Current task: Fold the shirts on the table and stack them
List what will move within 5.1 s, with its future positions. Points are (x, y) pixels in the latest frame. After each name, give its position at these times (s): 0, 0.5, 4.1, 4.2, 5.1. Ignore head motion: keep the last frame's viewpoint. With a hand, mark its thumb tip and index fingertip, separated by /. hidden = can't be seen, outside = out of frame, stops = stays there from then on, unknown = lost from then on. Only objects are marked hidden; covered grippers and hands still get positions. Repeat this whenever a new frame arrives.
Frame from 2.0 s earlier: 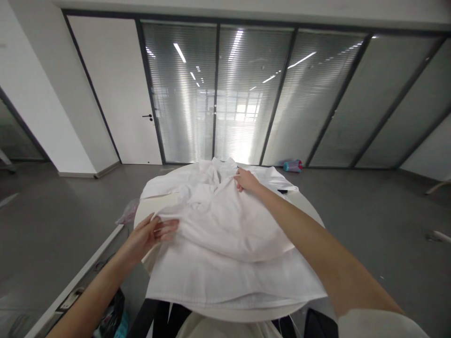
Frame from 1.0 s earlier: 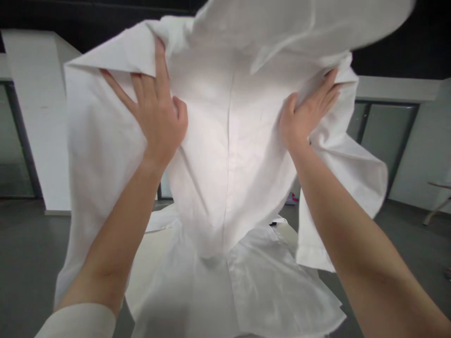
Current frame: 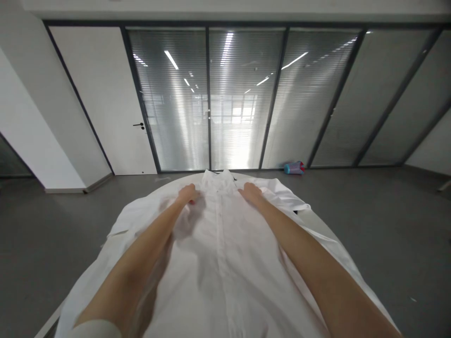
white long-sleeved shirt: (222, 249) (221, 246) (222, 253) (222, 253) (224, 259)
left hand: (199, 194)/(195, 193) (195, 181)/(196, 178) (146, 237)/(146, 234) (154, 241)/(155, 238) unknown
right hand: (239, 189)/(244, 189) (237, 178)/(239, 176) (300, 183)/(299, 182) (298, 182)/(297, 180) (308, 277)/(325, 290)

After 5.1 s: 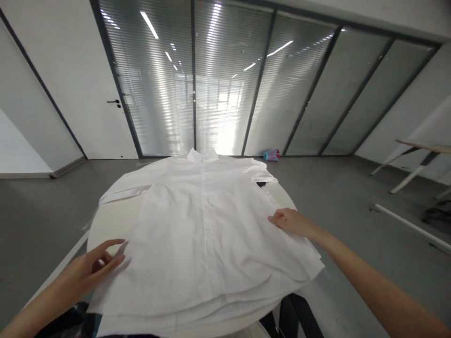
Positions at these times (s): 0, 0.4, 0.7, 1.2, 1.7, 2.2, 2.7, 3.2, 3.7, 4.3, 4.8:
right hand: (266, 217)/(277, 224) (281, 221)/(287, 227) (291, 232)/(292, 231) (241, 187)/(242, 180) (236, 187)/(241, 180) (238, 187)/(242, 181) (227, 191)/(227, 182) (231, 190)/(235, 183) (230, 171)/(230, 171) (245, 170)/(249, 168) (240, 172)/(243, 169)

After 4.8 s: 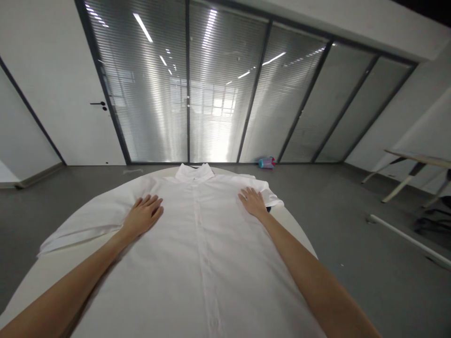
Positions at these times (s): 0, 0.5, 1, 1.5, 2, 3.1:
left hand: (161, 209)/(162, 201) (160, 209)/(162, 201) (159, 209)/(162, 202) (178, 224)/(173, 210) (174, 220)/(172, 207) (169, 224)/(169, 209)
right hand: (239, 195)/(242, 190) (263, 193)/(268, 197) (240, 196)/(243, 190) (231, 196)/(231, 189) (219, 199)/(220, 191) (216, 203)/(219, 193)

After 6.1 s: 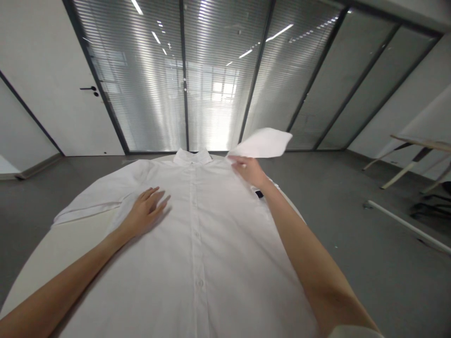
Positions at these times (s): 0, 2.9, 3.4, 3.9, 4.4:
left hand: (165, 204)/(165, 193) (122, 275)/(129, 258) (148, 242)/(155, 220) (182, 278)/(195, 241) (184, 274)/(197, 240)

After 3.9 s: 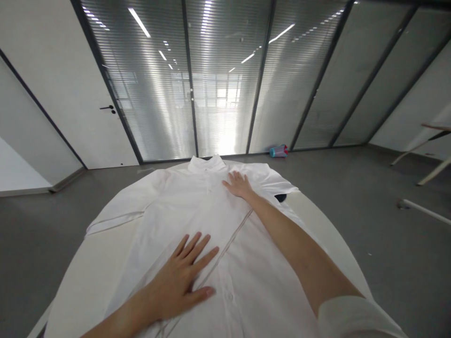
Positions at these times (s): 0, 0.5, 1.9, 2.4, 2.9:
left hand: (210, 291)/(219, 250) (211, 286)/(221, 249) (102, 237)/(97, 238) (89, 242)/(90, 247) unknown
right hand: (223, 181)/(230, 173) (218, 185)/(221, 176) (246, 192)/(245, 185) (246, 192)/(245, 185) (249, 182)/(243, 179)

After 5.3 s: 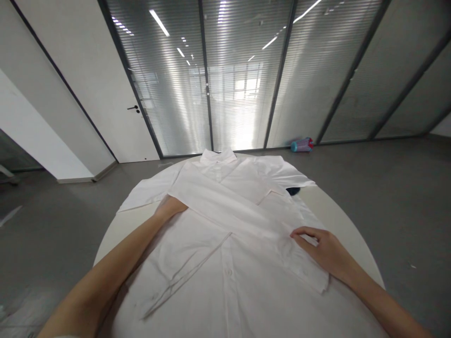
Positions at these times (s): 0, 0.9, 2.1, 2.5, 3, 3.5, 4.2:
right hand: (293, 235)/(290, 238) (240, 221)/(236, 207) (293, 282)/(284, 242) (294, 281)/(286, 243) (292, 260)/(280, 231) (232, 160)/(236, 153) (231, 171)/(230, 172)

